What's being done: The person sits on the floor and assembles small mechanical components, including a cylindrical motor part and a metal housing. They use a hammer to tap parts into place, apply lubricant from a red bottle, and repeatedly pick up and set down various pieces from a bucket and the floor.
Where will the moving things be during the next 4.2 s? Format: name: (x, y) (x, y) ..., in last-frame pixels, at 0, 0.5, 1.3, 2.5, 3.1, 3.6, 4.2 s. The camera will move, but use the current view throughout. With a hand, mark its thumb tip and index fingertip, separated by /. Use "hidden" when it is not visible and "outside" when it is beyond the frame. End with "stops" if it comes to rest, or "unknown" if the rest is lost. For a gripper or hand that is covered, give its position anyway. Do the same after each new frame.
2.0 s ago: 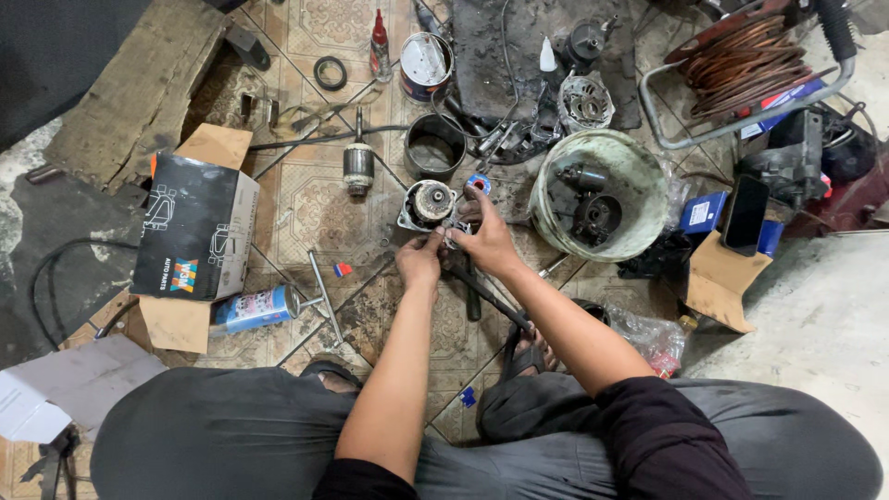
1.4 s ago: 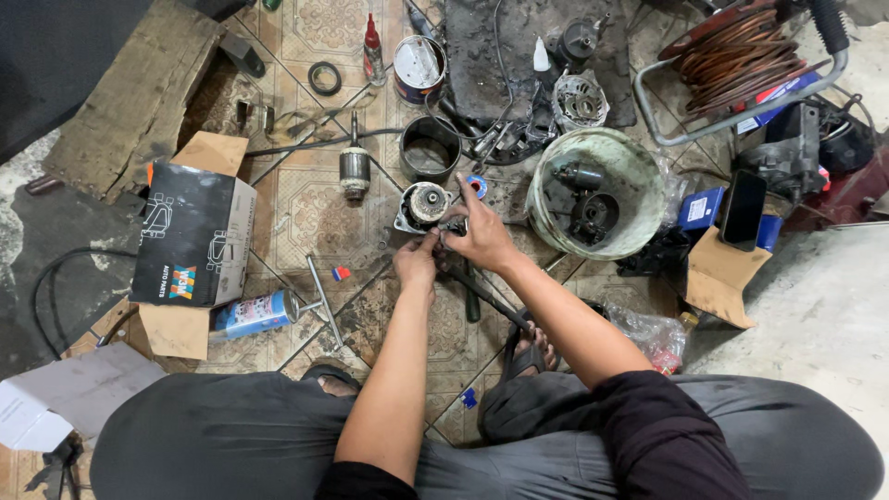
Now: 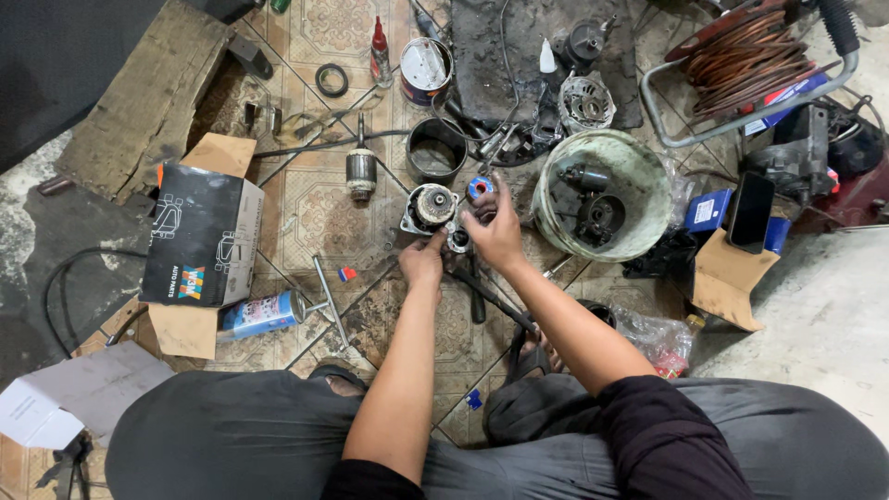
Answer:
left hand: (444, 231)/(443, 242) (444, 231)/(443, 245) (435, 246)/(432, 251) (448, 228)/(447, 242) stops
right hand: (462, 215)/(497, 173) (454, 225)/(477, 186) (463, 232)/(474, 195) (453, 221)/(463, 203) (452, 225)/(470, 189) (457, 236)/(468, 205) (478, 193)/(464, 143)

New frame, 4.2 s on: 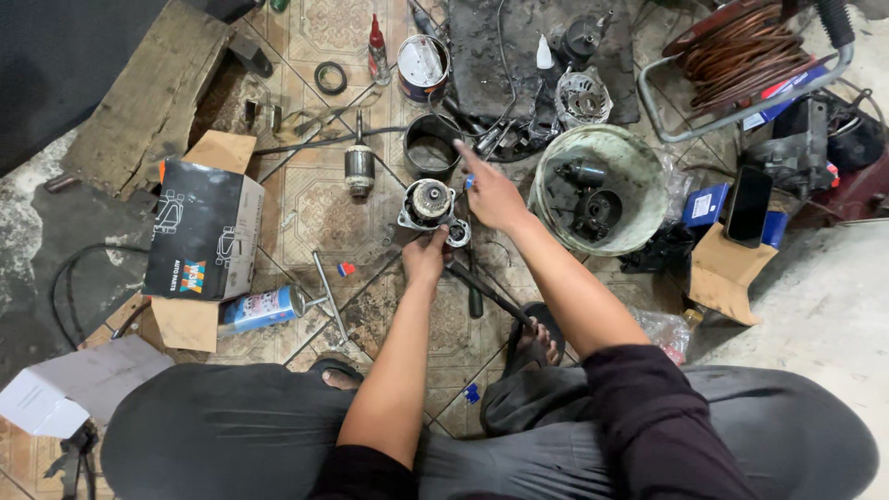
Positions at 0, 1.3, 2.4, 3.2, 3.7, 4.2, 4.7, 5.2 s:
silver starter motor housing with gear: (431, 207) (408, 215) (418, 210) stops
dark cylindrical solenoid: (582, 174) (582, 174) (582, 174) (582, 174) (582, 174) (582, 174) (591, 162) (586, 220)
left hand: (447, 225)/(451, 233) (383, 190)/(373, 182) (405, 218)/(395, 198) (369, 219)/(370, 231) (401, 232)/(389, 207) (410, 242)/(388, 200) (432, 266)/(425, 259) (542, 258)/(537, 209)
right hand: (472, 187)/(458, 137) (414, 219)/(419, 200) (652, 203)/(653, 186) (647, 215)/(651, 202) (590, 319)/(603, 284) (608, 273)/(602, 256) (591, 160)/(595, 146) (596, 190)/(601, 163)

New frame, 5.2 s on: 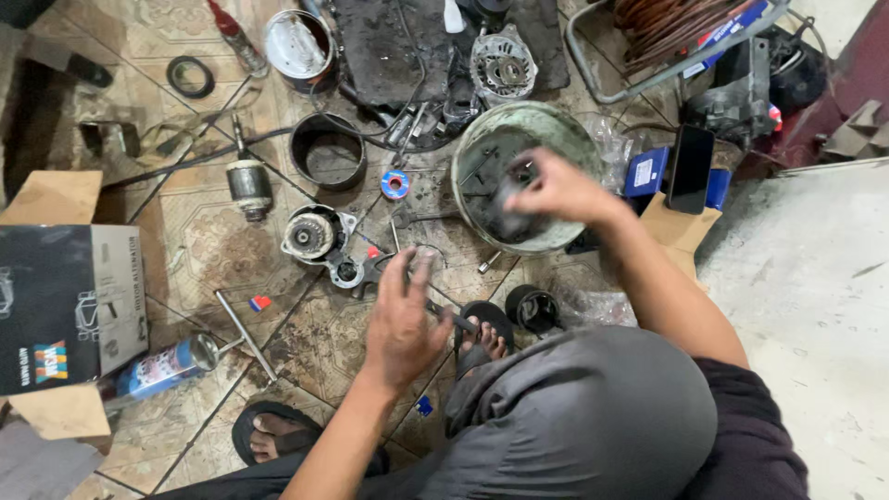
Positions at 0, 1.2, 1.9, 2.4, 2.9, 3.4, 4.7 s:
dark cylindrical solenoid: (517, 215) (412, 300) (421, 305) (420, 326) (393, 314) (399, 319) (400, 312)
dirty pale green bucket: (525, 176) (525, 176) (525, 176) (525, 176) (503, 229) (525, 269) (589, 162)
black round motor end cover: (520, 178) (531, 196) (576, 120) (507, 213) (481, 266) stops
left hand: (445, 307)/(426, 257) (441, 302)/(424, 276) (441, 306)/(427, 279) (418, 346)/(399, 316) (392, 349)/(364, 319) (410, 354)/(389, 323) (420, 337)/(396, 297)
right hand: (505, 206)/(514, 164) (536, 168)/(538, 156) (597, 129)/(611, 135) (533, 204)/(558, 195) (495, 299)/(520, 289) (540, 342)/(543, 329) (557, 244)/(566, 238)

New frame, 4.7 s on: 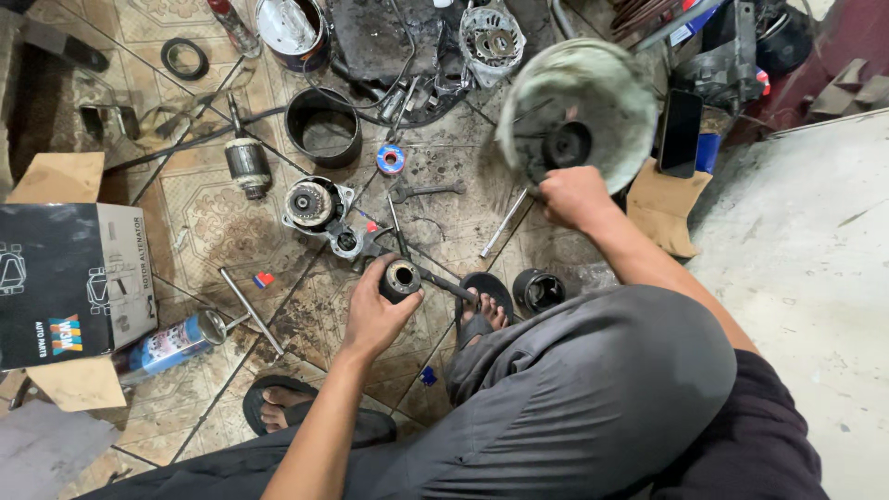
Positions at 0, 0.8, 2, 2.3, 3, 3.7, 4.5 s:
dark cylindrical solenoid: (400, 279) (379, 279) (278, 291) (285, 289) (194, 257) (202, 275) (203, 235)
dirty pale green bucket: (578, 122) (509, 151) stops
left hand: (420, 292)/(396, 256) (403, 297)/(377, 250) (309, 312)/(273, 259) (318, 310)/(281, 256) (234, 276)/(194, 224) (217, 311)/(186, 225) (226, 267)/(168, 186)
right hand: (550, 205)/(558, 200) (563, 180)/(551, 174) (309, 322)/(289, 289) (319, 310)/(296, 289) (339, 212)/(311, 198) (296, 283)/(205, 290) (329, 249)/(277, 199)

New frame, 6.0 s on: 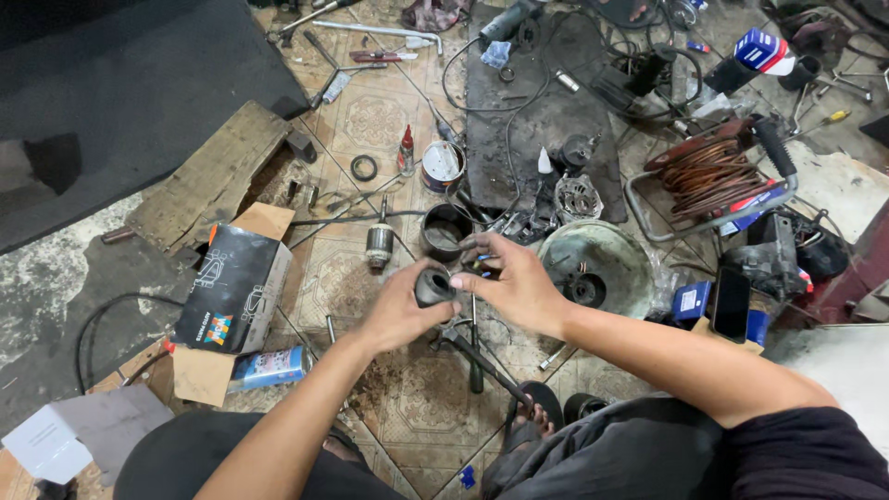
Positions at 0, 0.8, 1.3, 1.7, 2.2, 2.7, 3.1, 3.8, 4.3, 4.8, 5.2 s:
dark cylindrical solenoid: (433, 286) (437, 289) (441, 292) (450, 294) (445, 294) (443, 289) (444, 297) (444, 293) (444, 296) (448, 292) (446, 284)
right hand: (458, 282)/(467, 244) (460, 296)/(456, 271) (464, 303)/(452, 281) (474, 299)/(474, 283) (467, 301)/(468, 286) (475, 295)/(477, 281) (467, 305)/(467, 289) (469, 299)/(464, 280) (463, 308)/(460, 285) (463, 298)/(468, 284) (467, 290)/(468, 273)

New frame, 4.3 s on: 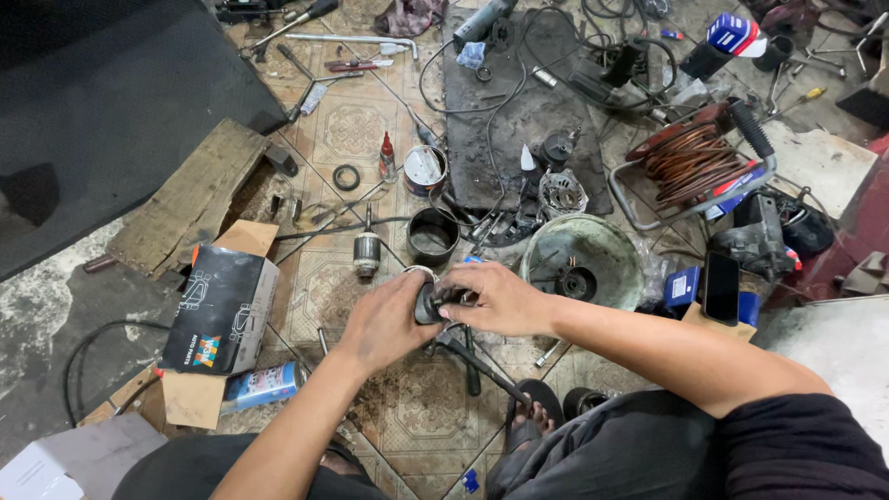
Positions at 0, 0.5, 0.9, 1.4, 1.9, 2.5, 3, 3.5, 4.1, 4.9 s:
dark cylindrical solenoid: (426, 303) (430, 299) (428, 291) (433, 293) (438, 296) (369, 259) (368, 262) (378, 264) (418, 283) (467, 302)
left hand: (440, 323)/(427, 276) (444, 321)/(433, 279) (440, 315)/(430, 270) (444, 319)/(434, 263) (450, 318)/(441, 271) (392, 245)/(376, 244) (367, 247)/(361, 240) (393, 256)/(376, 241) (432, 285)/(408, 260) (468, 310)/(454, 292)
right hand: (445, 314)/(442, 291) (445, 304)/(449, 290) (447, 296)/(448, 278) (452, 297)/(453, 281) (451, 308)/(448, 286) (488, 299)/(476, 268) (500, 300)/(490, 275) (505, 292)/(497, 246) (464, 325)/(461, 237) (464, 339)/(458, 272)

